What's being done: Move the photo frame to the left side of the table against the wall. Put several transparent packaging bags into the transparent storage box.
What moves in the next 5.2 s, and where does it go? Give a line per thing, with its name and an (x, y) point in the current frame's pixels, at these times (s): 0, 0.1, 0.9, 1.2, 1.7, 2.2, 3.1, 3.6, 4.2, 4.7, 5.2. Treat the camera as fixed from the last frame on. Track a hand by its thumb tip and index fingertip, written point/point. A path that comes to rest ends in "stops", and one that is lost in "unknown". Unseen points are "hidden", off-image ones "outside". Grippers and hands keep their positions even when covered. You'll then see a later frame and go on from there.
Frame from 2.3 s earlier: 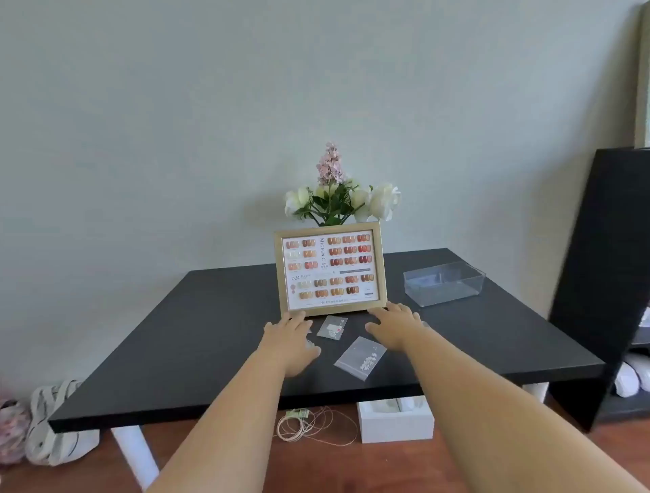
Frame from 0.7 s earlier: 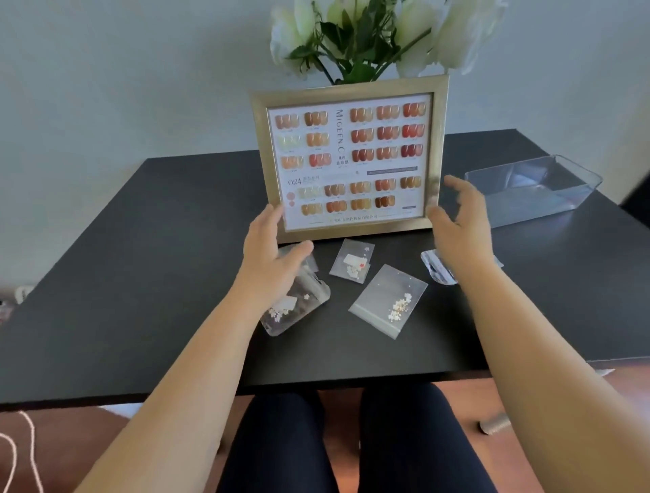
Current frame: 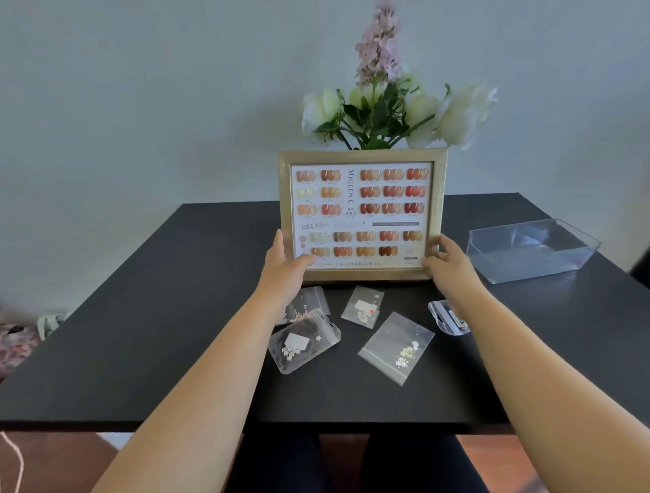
gold photo frame with nail color chart: (362, 215) (358, 207) (226, 196) (226, 190) (241, 177) (255, 177) stops
clear zip bag of colorful petal charms: (306, 304) (306, 304) (306, 304) (306, 304) (306, 304) (306, 304) (306, 304) (306, 304) (302, 304) (308, 299) (341, 269)
small clear zip bag with label: (363, 306) (363, 306) (363, 306) (363, 306) (363, 306) (363, 306) (363, 306) (363, 306) (364, 313) (370, 307) (410, 262)
left hand: (311, 250)/(282, 224) (305, 239)/(275, 214) (179, 233)/(169, 224) (186, 224)/(184, 219) (198, 198)/(193, 193) (213, 204)/(210, 194) (247, 253)/(242, 226) (296, 294)/(297, 280) (300, 310)/(296, 283) (306, 314)/(309, 297) (337, 271)/(344, 266)
right hand: (423, 257)/(433, 237) (414, 251)/(427, 231) (286, 220)/(297, 205) (278, 208)/(284, 197) (287, 201)/(296, 190) (294, 206)/(309, 190) (307, 239)/(303, 228) (344, 288)/(339, 275) (364, 327)/(357, 291) (375, 316)/(379, 304) (425, 258)/(416, 257)

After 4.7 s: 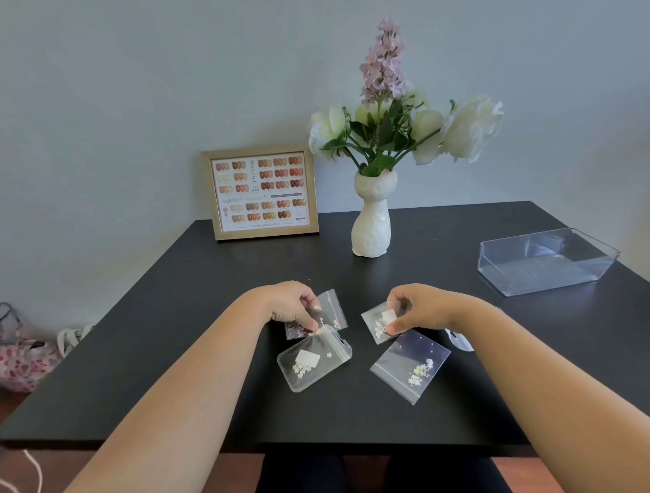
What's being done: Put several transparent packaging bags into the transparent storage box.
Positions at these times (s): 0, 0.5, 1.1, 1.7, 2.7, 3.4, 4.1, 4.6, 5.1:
clear zip bag of colorful petal charms: (318, 314) (350, 284) (501, 233) (529, 261) hidden hidden hidden hidden hidden
small clear zip bag with label: (381, 322) (421, 277) (558, 251) (560, 277) hidden hidden hidden hidden hidden
clear zip bag of white flower charms: (410, 365) (410, 365) (410, 365) (410, 365) (410, 365) (415, 367) (489, 277) (543, 250) hidden
rounded clear pouch of colorful charms: (461, 338) (461, 338) (461, 338) (461, 338) (476, 329) (490, 322) (560, 241) hidden hidden
left hand: (317, 330)/(319, 312) (347, 286)/(353, 281) (494, 229)/(498, 218) (532, 243)/(532, 241) (427, 345)/(425, 314) (437, 364)/(436, 322) (502, 267)/(484, 243) (542, 227)/(548, 230) (502, 244)/(506, 242)
right hand: (386, 332)/(390, 319) (436, 272)/(426, 271) (583, 241)/(564, 243) (592, 254)/(577, 244) (498, 315)/(491, 300) (494, 323)/(486, 312) (592, 233)/(567, 229) (591, 246)/(570, 231) (564, 260)/(551, 246)

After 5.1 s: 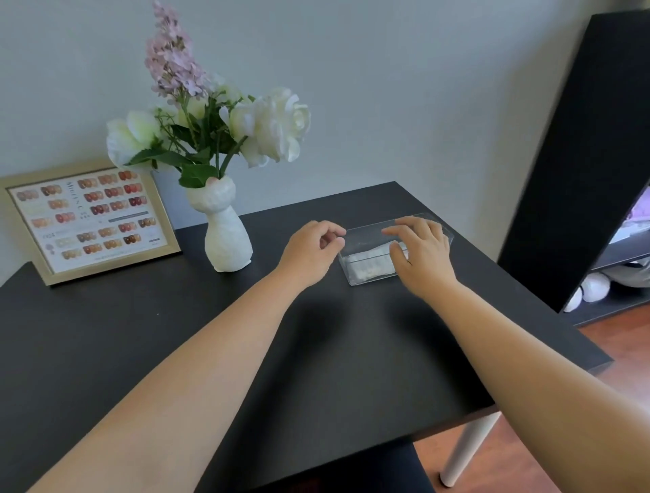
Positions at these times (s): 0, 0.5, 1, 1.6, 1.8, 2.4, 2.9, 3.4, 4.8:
rounded clear pouch of white charms: (132, 417) (132, 417) (117, 438) (177, 389) (230, 347) (328, 227) (357, 236) hidden hidden
left hand: (340, 239)/(345, 235) (223, 338)/(223, 320) (160, 430)/(155, 386) (218, 363)/(209, 331) (237, 311)/(242, 301) (314, 235)/(317, 202) (348, 238)/(347, 220) (355, 242)/(353, 258) (256, 294)/(257, 276)
right hand: (396, 244)/(386, 232) (293, 302)/(283, 279) (311, 290)/(304, 261) (339, 281)/(336, 245) (344, 280)/(344, 243) (379, 274)/(377, 244) (380, 276)/(378, 244) (381, 276)/(384, 241) (327, 300)/(310, 282)

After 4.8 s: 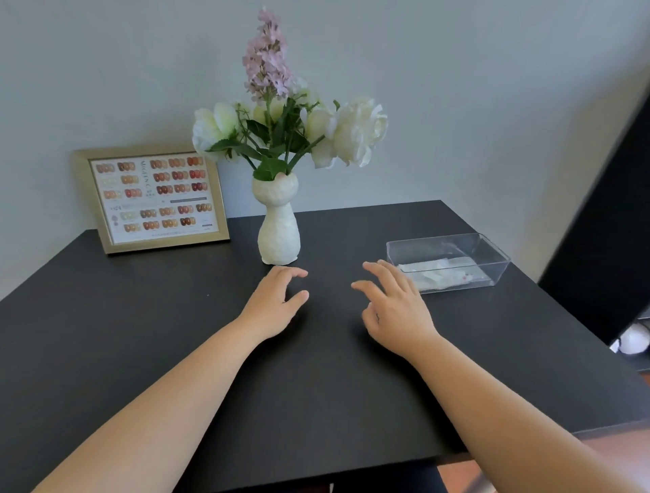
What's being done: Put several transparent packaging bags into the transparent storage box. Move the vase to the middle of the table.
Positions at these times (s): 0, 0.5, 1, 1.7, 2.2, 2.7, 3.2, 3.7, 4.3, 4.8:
white ceramic vase: (277, 221) (277, 221) (275, 219) (272, 217) (269, 220) (270, 219) (271, 217) (273, 214) (275, 202) (270, 197)
bouquet of white and pink flowers: (282, 116) (282, 116) (282, 123) (294, 125) (286, 130) (286, 131) (277, 133) (281, 126) stops
left hand: (305, 291)/(307, 274) (253, 279)/(252, 265) (265, 262)/(261, 238) (267, 257)/(255, 228) (277, 252)/(257, 215) (281, 260)/(262, 227) (280, 253)/(259, 222) (274, 238)/(265, 214) (276, 226)/(267, 203) (267, 215)/(246, 189)
right hand: (376, 307)/(361, 287) (326, 280)/(319, 268) (304, 230)/(300, 222) (301, 245)/(295, 227) (297, 249)/(288, 232) (296, 249)/(288, 223) (289, 245)/(297, 221) (290, 238)/(299, 213) (292, 225)/(301, 202) (305, 209)/(319, 193)

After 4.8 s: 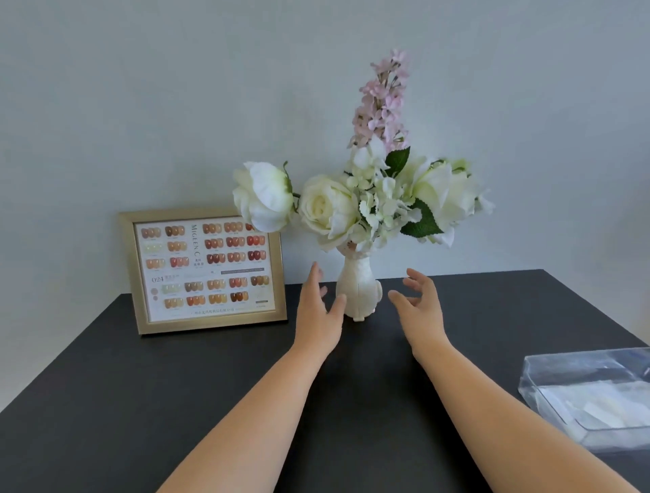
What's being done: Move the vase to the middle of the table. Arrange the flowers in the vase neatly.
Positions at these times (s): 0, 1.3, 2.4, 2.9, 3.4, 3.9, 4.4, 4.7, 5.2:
bouquet of white and pink flowers: (366, 181) (366, 181) (368, 183) (374, 184) (369, 189) (369, 191) (372, 191) (374, 188) (377, 194)
left hand: (341, 294)/(315, 260) (319, 177)/(294, 170) (348, 126)/(345, 126) (340, 139)/(337, 143) (318, 146)/(320, 153) (316, 149)/(321, 154) (329, 147)/(330, 153) (332, 151)/(325, 146) (388, 193)/(340, 137)
right hand: (391, 289)/(408, 267) (387, 120)/(405, 96) (364, 107)/(373, 103) (371, 108)/(375, 102) (378, 118)/(374, 121) (393, 142)/(395, 150) (396, 156)/(391, 152) (429, 157)/(417, 152) (419, 180)/(404, 185)

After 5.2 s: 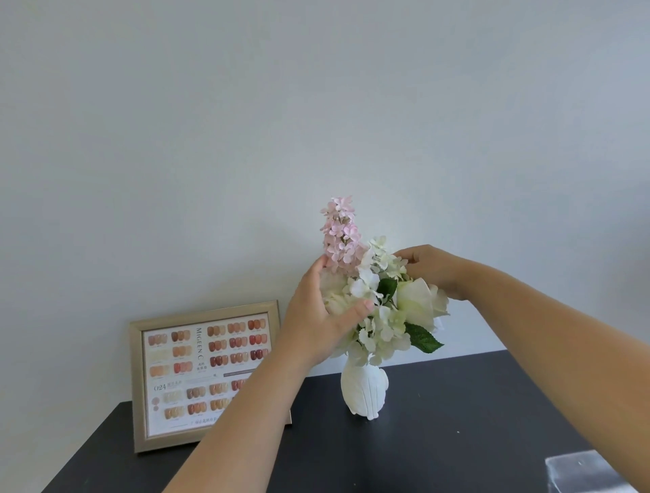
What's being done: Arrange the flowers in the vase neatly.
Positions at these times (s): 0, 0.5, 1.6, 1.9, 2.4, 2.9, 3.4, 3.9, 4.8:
bouquet of white and pink flowers: (370, 288) (364, 287) (364, 285) (361, 284) (365, 280) (367, 282) (365, 280) (360, 284) (357, 284)
left hand: (374, 301)/(328, 250) (337, 319)/(317, 281) (303, 286)/(301, 267) (300, 280)/(297, 269) (330, 263)/(328, 259) (309, 267)/(306, 257) (366, 303)/(325, 264) (335, 303)/(327, 267) (326, 292)/(321, 263)
right hand: (404, 276)/(392, 282) (443, 275)/(445, 261) (403, 292)/(404, 271) (358, 346)/(362, 312) (373, 308)/(365, 307) (390, 278)/(384, 283) (413, 255)/(405, 249) (409, 276)/(407, 267) (423, 260)/(417, 250)

